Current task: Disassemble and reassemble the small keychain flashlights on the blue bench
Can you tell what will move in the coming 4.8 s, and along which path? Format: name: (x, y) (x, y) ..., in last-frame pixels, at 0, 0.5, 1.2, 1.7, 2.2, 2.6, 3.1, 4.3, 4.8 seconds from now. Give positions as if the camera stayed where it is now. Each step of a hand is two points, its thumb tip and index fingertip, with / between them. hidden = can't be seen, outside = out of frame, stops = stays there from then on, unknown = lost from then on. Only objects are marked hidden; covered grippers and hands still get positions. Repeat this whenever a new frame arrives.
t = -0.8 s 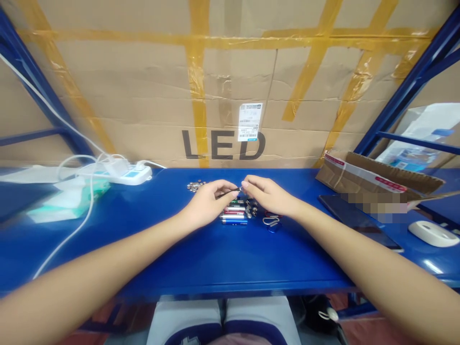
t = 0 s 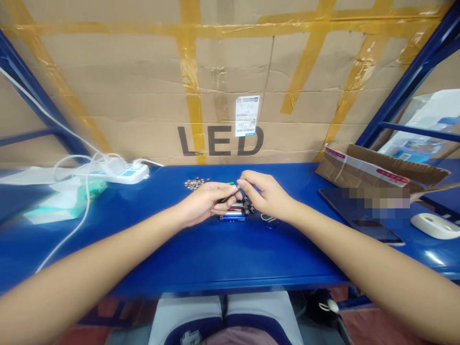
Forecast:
black flashlight body: (227, 197) (190, 172) (188, 179) (189, 179) (191, 179) (192, 176) (193, 173) (180, 169) (186, 172)
left hand: (239, 187)/(241, 198) (201, 175)/(195, 182) (192, 182)/(191, 183) (199, 180)/(192, 185) (197, 182)/(191, 184) (196, 178)/(188, 182) (194, 170)/(196, 175) (182, 168)/(183, 168) (191, 171)/(190, 171)
right hand: (239, 182)/(246, 194) (248, 180)/(259, 189) (249, 186)/(261, 193) stops

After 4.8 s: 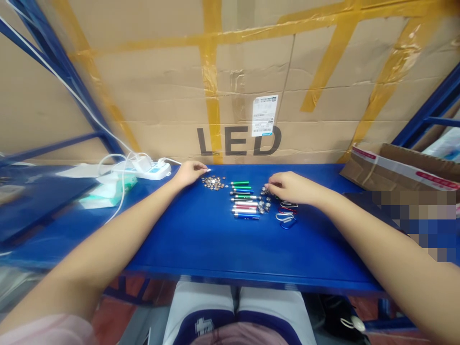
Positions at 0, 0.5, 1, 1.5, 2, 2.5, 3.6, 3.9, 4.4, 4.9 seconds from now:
black flashlight body: (203, 170) (237, 171) (240, 177) (243, 181) stops
blue flashlight body: (247, 217) (247, 217) (247, 217) (247, 217) (247, 217) (247, 217) (241, 210) (236, 191) (222, 180) (185, 170)
bunch of colored carabiners: (287, 213) (287, 213) (287, 213) (287, 213) (283, 202) (280, 189) stops
left hand: (208, 170)/(207, 170) (243, 173)/(243, 172) (243, 182)/(242, 169) (252, 201)/(250, 177) (241, 222)/(248, 179) (242, 219)/(249, 176) (217, 191)/(220, 187) (229, 197)/(233, 183) (220, 174)/(220, 175) (190, 165)/(189, 167)
right hand: (266, 186)/(277, 194) (270, 186)/(277, 194) (264, 189)/(275, 196) (267, 187)/(277, 195) (287, 224)/(278, 201) (273, 198)/(272, 190) (238, 213)/(241, 213) (242, 186)/(245, 186) (235, 204)/(235, 196) (211, 168)/(210, 170)

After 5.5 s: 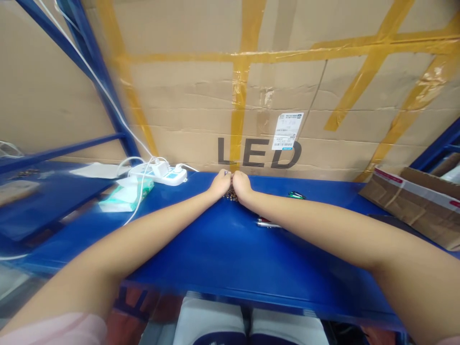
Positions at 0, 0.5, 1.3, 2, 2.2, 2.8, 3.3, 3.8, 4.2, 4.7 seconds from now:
blue flashlight body: (226, 173) (225, 187) (226, 186) (229, 190) (230, 192) (244, 203) hidden hidden hidden (252, 207)
pile of button batteries: (231, 195) (233, 221) (238, 223) stops
silver button battery: hidden hidden hidden hidden (240, 227) (252, 204) (256, 198) (256, 202) (256, 208) (254, 205)
left hand: (229, 173)/(230, 176) (229, 188)/(231, 190) (229, 178)/(228, 182) (234, 180)/(232, 186) (233, 177)/(237, 186) (247, 196)/(242, 208) (256, 191)/(255, 208) (260, 196)/(251, 207) (261, 207)/(250, 212) (255, 185)/(254, 214)
right hand: (234, 174)/(230, 176) (236, 190)/(233, 192) (249, 199)/(247, 197) (245, 225)/(242, 224) (243, 230)/(241, 229) (253, 203)/(254, 206) (256, 200)/(258, 200) (257, 203)/(258, 201) (257, 210)/(256, 209) (257, 207)/(256, 206)

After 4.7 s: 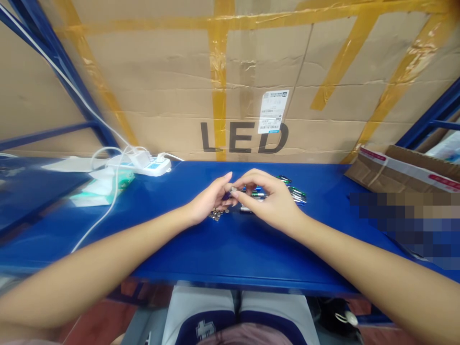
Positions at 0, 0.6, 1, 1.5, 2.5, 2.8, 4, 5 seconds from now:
blue flashlight body: (227, 192) (225, 191) (218, 188) (219, 187) (217, 186) (223, 190) (228, 195) (225, 195)
silver button battery: hidden hidden hidden hidden (229, 205) (233, 191) (230, 194) (228, 194)
left hand: (232, 169)/(234, 200) (233, 175)/(227, 196) (225, 178)/(222, 195) (225, 176)/(223, 195) (223, 173)/(221, 192) (230, 178)/(223, 194) (234, 176)/(228, 201) (233, 188)/(236, 199)
right hand: (235, 192)/(234, 191) (236, 194)/(235, 182) (231, 212)/(228, 209) (227, 214)/(223, 207) (230, 205)/(230, 205) (238, 193)/(234, 192) (231, 199)/(230, 184) (234, 196)/(232, 198)

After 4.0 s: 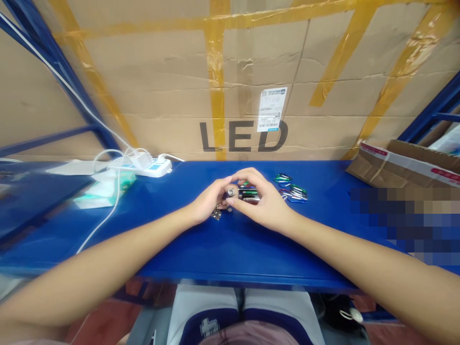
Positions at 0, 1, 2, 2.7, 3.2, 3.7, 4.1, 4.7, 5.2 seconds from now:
blue flashlight body: (228, 194) (225, 194) (220, 181) (221, 185) (226, 194) (227, 195) (216, 183) (217, 184) (223, 188)
silver button battery: hidden hidden (229, 209) (231, 212) (231, 191) (230, 193) hidden hidden hidden
silver button battery: hidden hidden hidden hidden hidden hidden hidden (229, 209) (234, 189)
left hand: (234, 175)/(229, 200) (233, 187)/(237, 197) (225, 168)/(226, 179) (226, 174)/(227, 184) (232, 170)/(237, 196) (233, 171)/(228, 200) (219, 169)/(218, 187) (222, 170)/(219, 187) (226, 174)/(222, 193)
right hand: (231, 198)/(229, 183) (234, 195)/(232, 196) (231, 210)/(230, 209) (231, 212)/(232, 212) (233, 190)/(236, 192) (238, 182)/(239, 182) (231, 209)/(224, 206) (231, 210)/(229, 210) (237, 188)/(235, 192)

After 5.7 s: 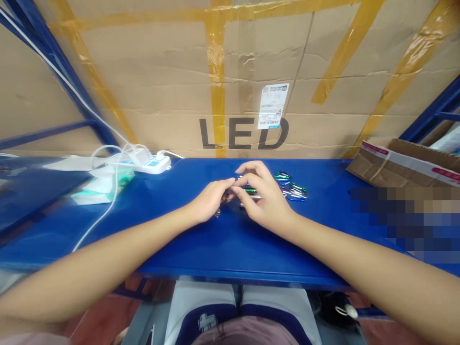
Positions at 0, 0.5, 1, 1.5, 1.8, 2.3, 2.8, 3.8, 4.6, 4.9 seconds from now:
blue flashlight body: (228, 193) (229, 193) (225, 190) (221, 188) (224, 191) hidden hidden (243, 201) (248, 206) (249, 205)
silver flashlight end cap: hidden hidden hidden (271, 194) (270, 195) (250, 187) (250, 181) (253, 195) (257, 199) (257, 199)
left hand: (234, 176)/(228, 197) (233, 176)/(227, 197) (232, 182)/(227, 193) (227, 178)/(224, 187) (230, 181)/(227, 192) (243, 180)/(247, 191) (248, 184)/(247, 190) (253, 193)/(256, 203) (258, 199)/(261, 212) (260, 199)/(261, 211)
right hand: (237, 187)/(235, 191) (238, 182)/(238, 187) (274, 187)/(271, 189) (279, 196)/(271, 192) (273, 194)/(269, 193) (253, 192)/(251, 189) (257, 183)/(249, 182) (256, 193)/(260, 198) (260, 198)/(264, 211) (260, 198)/(264, 211)

